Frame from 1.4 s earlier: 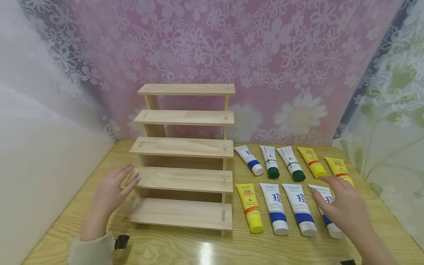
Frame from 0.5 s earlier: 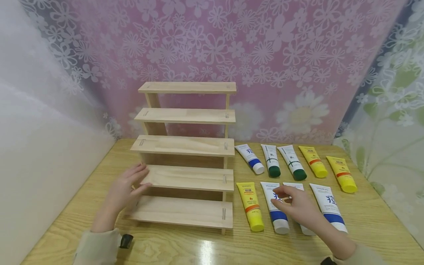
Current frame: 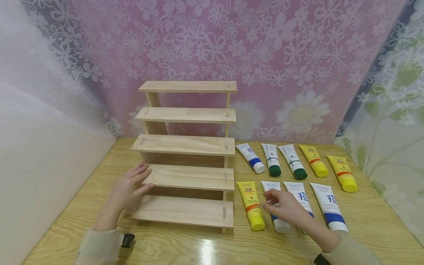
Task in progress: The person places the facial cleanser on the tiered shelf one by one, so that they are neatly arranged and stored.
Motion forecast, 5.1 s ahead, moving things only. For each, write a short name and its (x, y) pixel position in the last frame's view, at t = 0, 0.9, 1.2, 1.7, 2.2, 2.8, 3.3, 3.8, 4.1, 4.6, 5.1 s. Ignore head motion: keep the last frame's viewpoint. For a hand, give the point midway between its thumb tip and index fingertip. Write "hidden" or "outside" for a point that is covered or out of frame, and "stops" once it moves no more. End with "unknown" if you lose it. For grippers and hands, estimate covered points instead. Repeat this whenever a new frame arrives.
yellow facial cleanser tube: (251, 205) (251, 205) (249, 204) (247, 205) (250, 196) (258, 182) (260, 166) (253, 149) (249, 137) (235, 117) (223, 98)
right hand: (265, 200) (256, 200) (254, 199) (253, 199) (257, 192) (263, 180) (266, 166) (258, 149) (253, 138) (240, 119) (228, 102)

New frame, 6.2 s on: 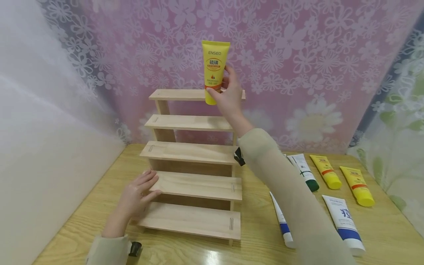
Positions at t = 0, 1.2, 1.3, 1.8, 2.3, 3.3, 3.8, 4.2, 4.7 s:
yellow facial cleanser tube: (214, 72) (203, 67) (203, 67) (203, 67) (200, 67) stops
right hand: (218, 77) (210, 79) (210, 80) (211, 83) (209, 82) (207, 82) (208, 83) (212, 86) (225, 97)

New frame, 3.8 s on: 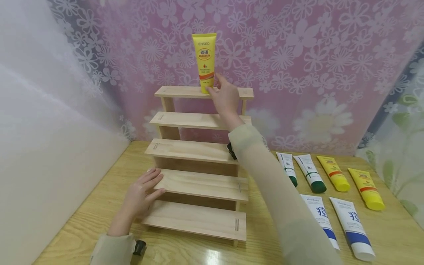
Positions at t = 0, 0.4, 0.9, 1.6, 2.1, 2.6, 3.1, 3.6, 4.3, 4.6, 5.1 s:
right hand: (215, 80) (220, 83) (234, 95) (252, 130) (265, 155) (277, 172) (290, 188) (299, 204) (300, 215) (299, 215) (296, 213)

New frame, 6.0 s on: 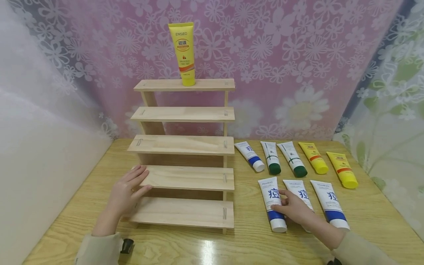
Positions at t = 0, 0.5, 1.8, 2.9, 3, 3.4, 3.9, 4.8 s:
white and blue cleanser tube: (273, 203) (274, 199) (268, 167) (227, 124) (222, 121) (204, 108) (183, 95) (171, 87)
right hand: (278, 199) (280, 197) (273, 166) (233, 127) (228, 124) (210, 112) (190, 98) (179, 92)

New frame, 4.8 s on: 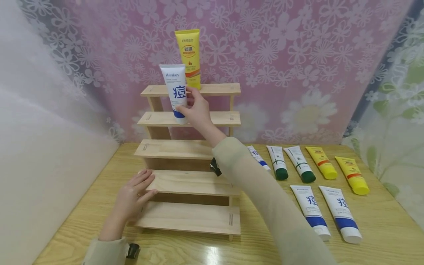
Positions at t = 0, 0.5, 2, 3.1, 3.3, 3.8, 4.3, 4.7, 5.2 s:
white and blue cleanser tube: (177, 92) (171, 91) stops
right hand: (185, 96) (178, 95) (190, 102) (242, 156) (251, 165) (274, 181) (294, 190) (307, 196) (314, 202)

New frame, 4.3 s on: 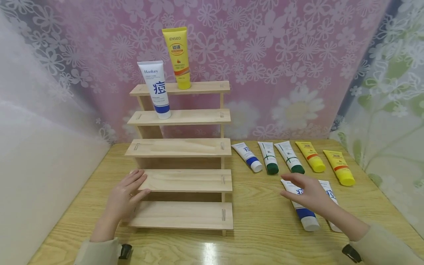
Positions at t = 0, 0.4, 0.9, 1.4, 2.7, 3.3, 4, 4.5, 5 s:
white and blue cleanser tube: (302, 208) (302, 208) (302, 208) (302, 208) (296, 202) (293, 200) (270, 175) (254, 162) (246, 144)
right hand: (284, 184) (296, 189) (303, 195) (304, 200) (303, 202) (301, 201) (279, 179) (263, 166) (254, 149)

